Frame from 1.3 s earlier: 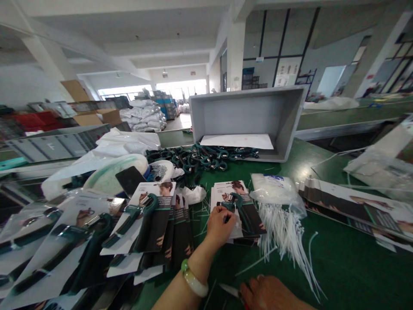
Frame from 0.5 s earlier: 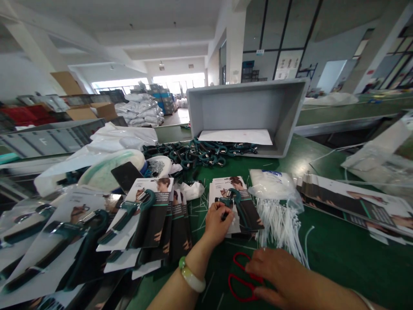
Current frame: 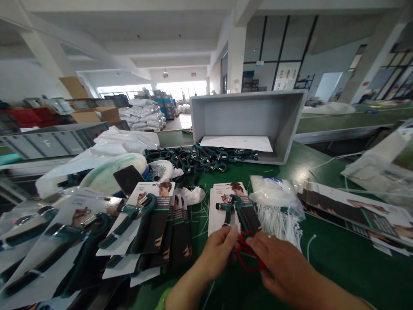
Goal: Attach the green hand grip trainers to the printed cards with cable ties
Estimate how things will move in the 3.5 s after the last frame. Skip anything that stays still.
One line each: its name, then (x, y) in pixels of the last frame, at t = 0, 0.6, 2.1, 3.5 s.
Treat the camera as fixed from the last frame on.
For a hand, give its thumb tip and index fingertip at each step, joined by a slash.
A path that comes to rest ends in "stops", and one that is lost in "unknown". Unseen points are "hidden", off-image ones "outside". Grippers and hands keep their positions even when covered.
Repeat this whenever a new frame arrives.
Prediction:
red-handled scissors: (248, 251) (256, 237) (249, 213) (248, 221)
left hand: (238, 230)/(241, 244) (252, 242)/(256, 236) (233, 216)/(235, 222) (230, 225)/(223, 222)
right hand: (266, 270)/(244, 243) (254, 230)/(256, 220) (263, 220)/(247, 212) (252, 233)/(244, 224)

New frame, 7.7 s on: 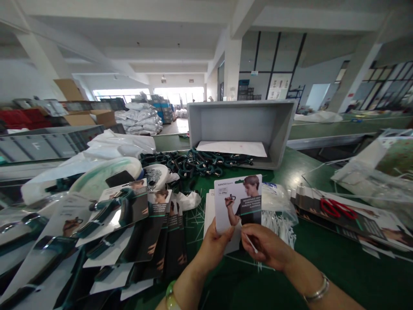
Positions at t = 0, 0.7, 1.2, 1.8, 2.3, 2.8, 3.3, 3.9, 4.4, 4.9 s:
printed backing card: (239, 209) (241, 225) (225, 223) (206, 223) (210, 226) (236, 223) (232, 224) (224, 212) (226, 217) (225, 216)
white cable tie: (250, 243) hidden hidden (213, 222) (215, 215) (222, 217) (229, 219) hidden hidden hidden
white cable tie: (246, 262) (246, 262) (246, 262) (246, 262) (246, 262) (246, 262) (246, 262) (246, 262) (251, 261) (239, 237)
left hand: (233, 227)/(233, 215) (228, 234)/(229, 220) unknown
right hand: (242, 230)/(248, 241) (249, 211)/(244, 214) (229, 222)/(224, 226) (227, 228)/(213, 221) (223, 224)/(215, 223) (237, 213)/(229, 207) (233, 217)/(231, 221) (255, 259)/(253, 255) (250, 254)/(250, 257) (238, 225)/(238, 229)

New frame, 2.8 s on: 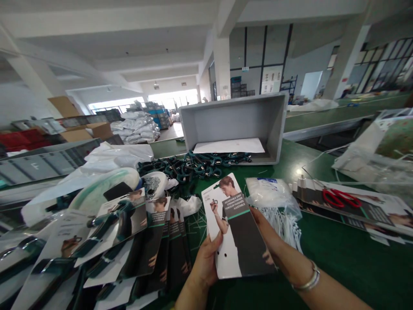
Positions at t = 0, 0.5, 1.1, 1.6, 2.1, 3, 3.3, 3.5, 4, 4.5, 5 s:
printed backing card: (236, 226) (233, 227) (225, 214) (228, 219) (225, 219) (228, 219) (228, 221) (227, 220) (236, 221) (244, 225) (247, 220)
white cable tie: hidden hidden (250, 261) (255, 263) (240, 240) (240, 228) (246, 228) (256, 231) (246, 236) (228, 243) (244, 229)
left hand: (222, 233)/(225, 222) (228, 234)/(230, 228) (221, 213)/(217, 206) (214, 229)/(207, 217) (249, 252)/(244, 248) (213, 239)/(208, 239) (228, 240)/(218, 242) (231, 240)/(222, 243) (235, 238)/(235, 245) (232, 242)/(230, 235) (243, 228)/(246, 231)
right hand: (236, 216)/(228, 210) (233, 220)/(232, 224) (261, 260)/(258, 256) (254, 256)/(254, 260) (238, 228)/(239, 231) (231, 224)/(229, 224) (240, 228)/(237, 226) (248, 231)/(244, 226) (244, 227)/(245, 236) (255, 235)/(260, 212) (259, 240)/(254, 228)

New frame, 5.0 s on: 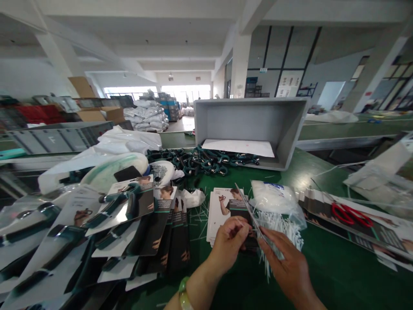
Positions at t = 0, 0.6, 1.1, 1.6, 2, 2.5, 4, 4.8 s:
printed backing card: (253, 220) (261, 215) (251, 220) (235, 218) (234, 217) hidden (232, 218) (232, 218)
green hand grip trainer: hidden hidden hidden hidden hidden (217, 163) (230, 212) (235, 213)
white cable tie: (248, 228) (264, 233) (252, 230) (237, 230) stops
left hand: (249, 226)/(251, 230) (267, 228)/(263, 231) (247, 217)/(244, 220) (218, 218)/(217, 220) (219, 224)/(213, 214) unknown
right hand: (263, 241)/(259, 229) (275, 234)/(274, 223) (260, 244)/(256, 232) (244, 216)/(243, 212) (240, 178)/(237, 177) (214, 172)/(214, 170) (241, 221)/(235, 214) (236, 210)/(236, 216)

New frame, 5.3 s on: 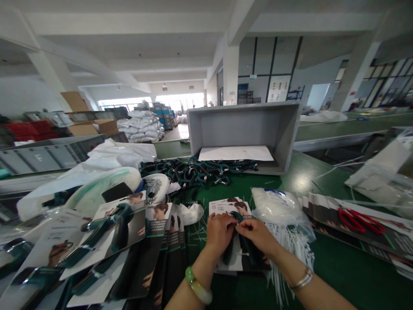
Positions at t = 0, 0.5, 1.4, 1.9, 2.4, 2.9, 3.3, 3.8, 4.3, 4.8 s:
white cable tie: (243, 253) (243, 253) (240, 252) (228, 245) (229, 246) (230, 248) (232, 243) (225, 241) (234, 245) hidden
left hand: (232, 224)/(239, 223) (236, 222)/(239, 223) (217, 246)/(213, 242) (221, 248)/(229, 245) (222, 249)/(230, 246) (228, 247)/(231, 248) (230, 251)/(233, 245) (224, 243)/(221, 243) stops
right hand: (236, 228)/(239, 234) (240, 227)/(237, 223) (248, 252)/(243, 245) (235, 244)/(232, 239) (233, 247)/(229, 234) (233, 250)/(229, 246) (242, 234)/(240, 236) (233, 235)/(230, 239) (237, 256)/(237, 263) (252, 249)/(251, 251)

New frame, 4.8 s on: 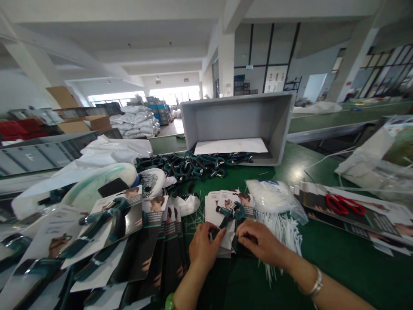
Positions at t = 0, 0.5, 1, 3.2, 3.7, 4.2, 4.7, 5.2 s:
red-handled scissors: (342, 204) (342, 204) (342, 204) hidden (250, 220) (249, 221) (246, 222) (257, 232)
left hand: (220, 230)/(215, 231) (232, 214)/(235, 212) (231, 215)/(235, 217) (228, 225)/(229, 228) (229, 222)/(228, 230) (230, 221)/(229, 229) (231, 223)/(229, 231) (214, 217)/(213, 217)
right hand: (244, 233)/(243, 235) (247, 231)/(243, 217) (235, 234)/(236, 214) unknown

